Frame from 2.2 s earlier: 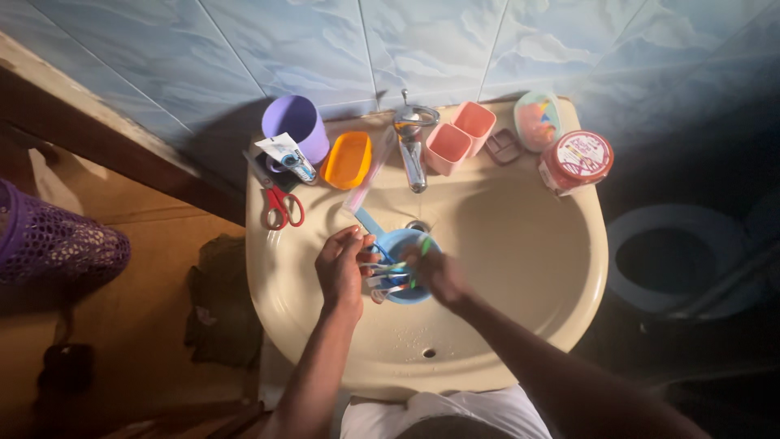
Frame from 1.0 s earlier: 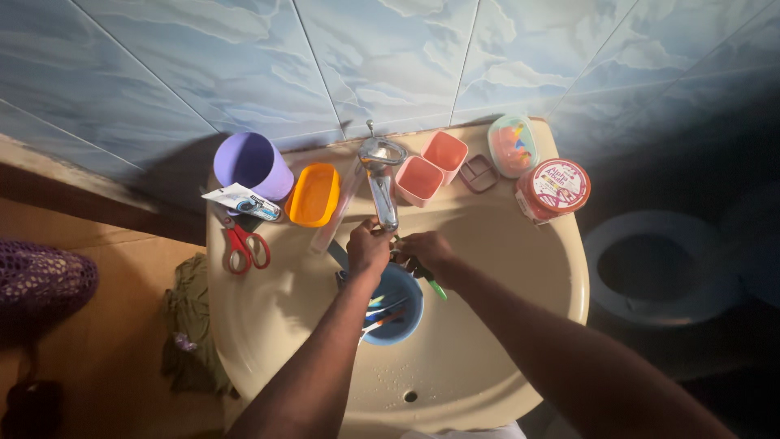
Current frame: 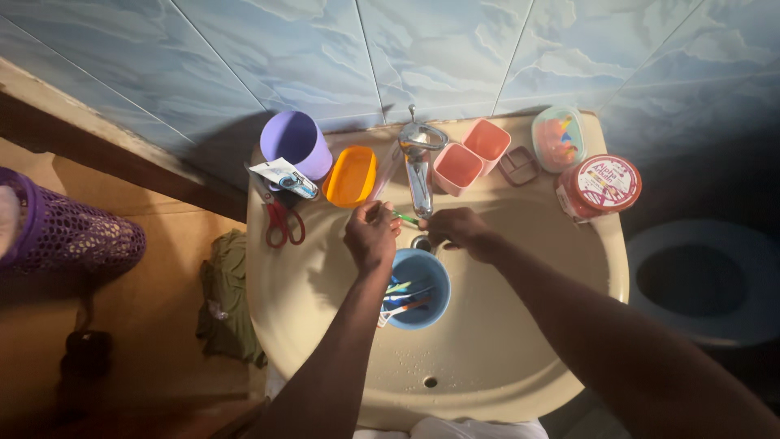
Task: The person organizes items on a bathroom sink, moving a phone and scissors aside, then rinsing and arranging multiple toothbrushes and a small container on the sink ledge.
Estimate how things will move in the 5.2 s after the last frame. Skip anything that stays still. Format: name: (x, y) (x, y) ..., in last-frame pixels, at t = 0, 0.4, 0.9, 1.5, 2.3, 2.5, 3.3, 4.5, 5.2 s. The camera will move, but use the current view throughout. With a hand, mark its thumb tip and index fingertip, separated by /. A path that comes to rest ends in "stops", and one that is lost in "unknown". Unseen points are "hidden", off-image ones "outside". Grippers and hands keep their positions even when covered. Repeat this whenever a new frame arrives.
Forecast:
bright green toothbrush: (427, 227) (436, 228) (458, 223) (414, 226) (451, 271) (505, 251) (488, 280) (620, 223) (600, 209)
left hand: (388, 202)/(383, 203) (393, 210)/(391, 210) (425, 210)/(424, 209) (381, 208)/(377, 202) (442, 278)/(442, 256) (462, 272)/(458, 242) (451, 292)/(445, 269) (474, 265)/(473, 263) (431, 283)/(435, 284)
right hand: (429, 223)/(427, 230) (438, 228)/(431, 232) (473, 227)/(468, 222) (414, 226)/(417, 222) (455, 280)/(454, 273) (504, 254)/(503, 250) (487, 281)/(488, 278) (595, 257)/(589, 252) (581, 253)/(573, 248)

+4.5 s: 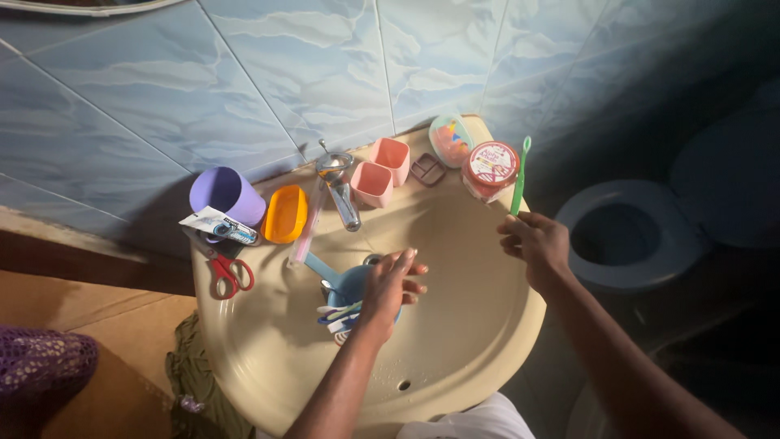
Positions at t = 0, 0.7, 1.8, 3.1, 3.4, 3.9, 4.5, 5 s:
bright green toothbrush: (519, 183) (500, 177) (486, 174) stops
pale green toothbrush with dark bristles: hidden hidden hidden (360, 312) (375, 273) (394, 260) (341, 278) (340, 272)
left hand: (410, 254)/(414, 254) (381, 283)/(388, 285) (355, 296)/(362, 292) (303, 337)/(311, 329) (323, 316)/(323, 308) (371, 283)/(375, 279) (326, 309)/(323, 299) (316, 303)/(316, 294)
right hand: (510, 217)/(507, 215) (500, 218)/(495, 216) (533, 236)/(525, 246) (369, 321)/(372, 309) (376, 282)/(372, 276) (397, 261)/(395, 245) (350, 253)/(348, 256) (356, 244)/(357, 245)

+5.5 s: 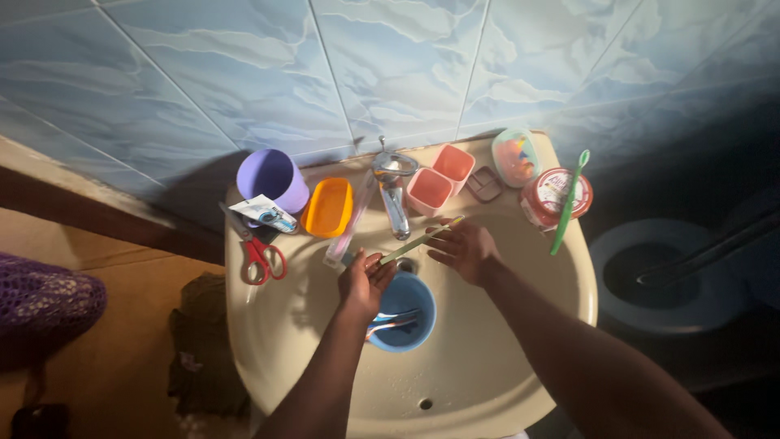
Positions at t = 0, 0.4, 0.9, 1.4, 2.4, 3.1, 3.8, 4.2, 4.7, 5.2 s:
pale green toothbrush with dark bristles: (417, 241) (441, 226) (387, 253) (368, 295) (455, 281) (535, 220) (542, 221) (538, 209) (532, 208) (535, 198)
left hand: (360, 252)/(379, 256) (385, 239)/(395, 236) (354, 269)/(353, 265) (329, 298)/(330, 295) (415, 314)/(417, 312) (388, 313)/(392, 309) (390, 322)/(395, 318) (389, 324)/(394, 320) stops
right hand: (453, 226)/(440, 223) (478, 222)/(464, 220) (425, 231)/(408, 238) (414, 286)/(411, 284) (466, 325)/(470, 328) (515, 270)/(511, 260) (513, 251)/(515, 240) (515, 245)/(516, 234) (509, 242)/(509, 230) (521, 238)/(518, 229)

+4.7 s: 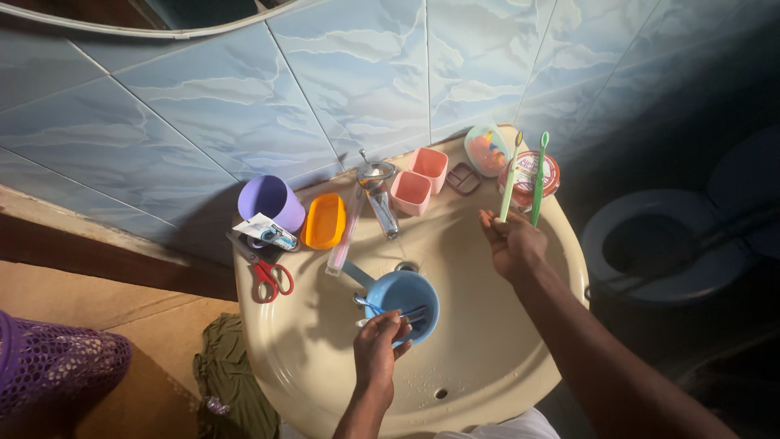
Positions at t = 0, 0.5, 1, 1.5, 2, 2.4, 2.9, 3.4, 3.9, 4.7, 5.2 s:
pale green toothbrush with dark bristles: (509, 179) (511, 169) (524, 173) stops
blue and white toothbrush: hidden hidden hidden hidden hidden (391, 323) (403, 316) (414, 300) (427, 261) (428, 245) (379, 244)
left hand: (395, 318)/(399, 313) (397, 319)/(400, 314) (396, 321)/(400, 315) (395, 321)/(398, 316) (386, 323)/(390, 319) (359, 311)/(355, 308) (362, 310)/(353, 309) (366, 306)/(359, 300) (396, 250)/(398, 251) (387, 228)/(389, 233) (337, 239)/(338, 240)
right hand: (498, 218)/(497, 208) (510, 213)/(506, 205) (512, 218)/(516, 211) (515, 219)/(514, 216) (469, 281)/(465, 274) (400, 332)/(395, 310) (405, 324)/(407, 316) (417, 300)/(420, 303) (439, 271)/(432, 265) (461, 252)/(458, 251) (414, 240)/(413, 240)

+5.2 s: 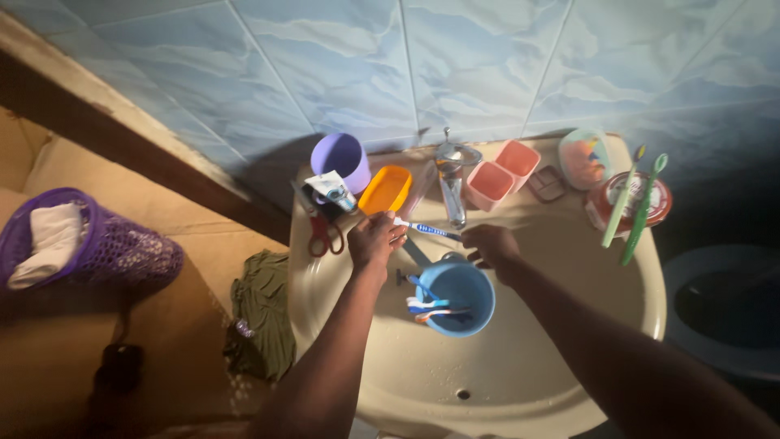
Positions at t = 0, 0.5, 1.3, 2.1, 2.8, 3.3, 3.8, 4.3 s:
blue and white toothbrush: (430, 230) (435, 229) (506, 228) (523, 293) (656, 222) (659, 211) stops
left hand: (391, 214)/(391, 215) (392, 221)/(394, 224) (443, 221)/(449, 219) (412, 251)/(420, 257) (422, 263)/(424, 260) (429, 250)/(434, 253) (426, 256)/(430, 259) (421, 262)/(427, 264)
right hand: (466, 237)/(465, 237) (477, 226)/(474, 225) (555, 246)/(554, 240) (532, 296)/(532, 300) (661, 252)/(646, 244) (640, 231)/(638, 228) (639, 227)/(638, 227) (641, 223)/(636, 225)

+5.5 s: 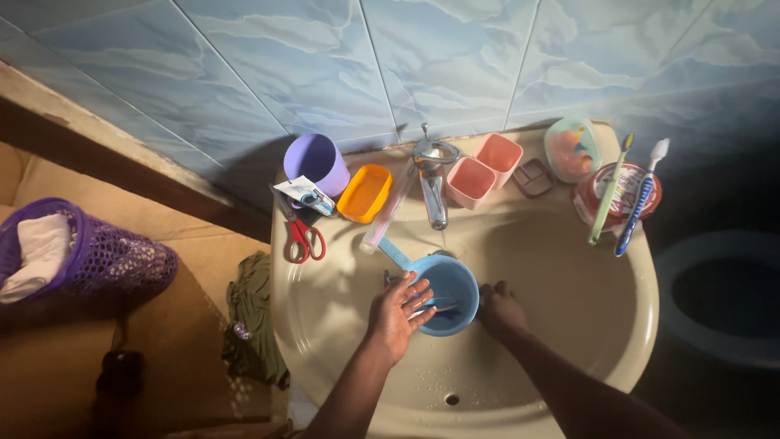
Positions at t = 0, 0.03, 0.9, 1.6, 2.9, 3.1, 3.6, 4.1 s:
bright green toothbrush: hidden hidden (498, 328) (563, 337) (757, 267) (752, 251) (710, 242) (722, 240)
left hand: (405, 277)/(414, 276) (405, 277)/(415, 276) (449, 297)/(436, 264) (502, 290)/(497, 283) (467, 275)/(470, 268) (466, 275)/(468, 269) (458, 276)/(460, 272) (456, 277)/(458, 271)
right hand: (475, 305)/(482, 290) (476, 305)/(482, 290) (522, 325)/(519, 328) (549, 283)/(554, 269) (630, 268)/(626, 250) (638, 267)/(641, 254) (629, 262)/(635, 250) (636, 253)/(643, 244)

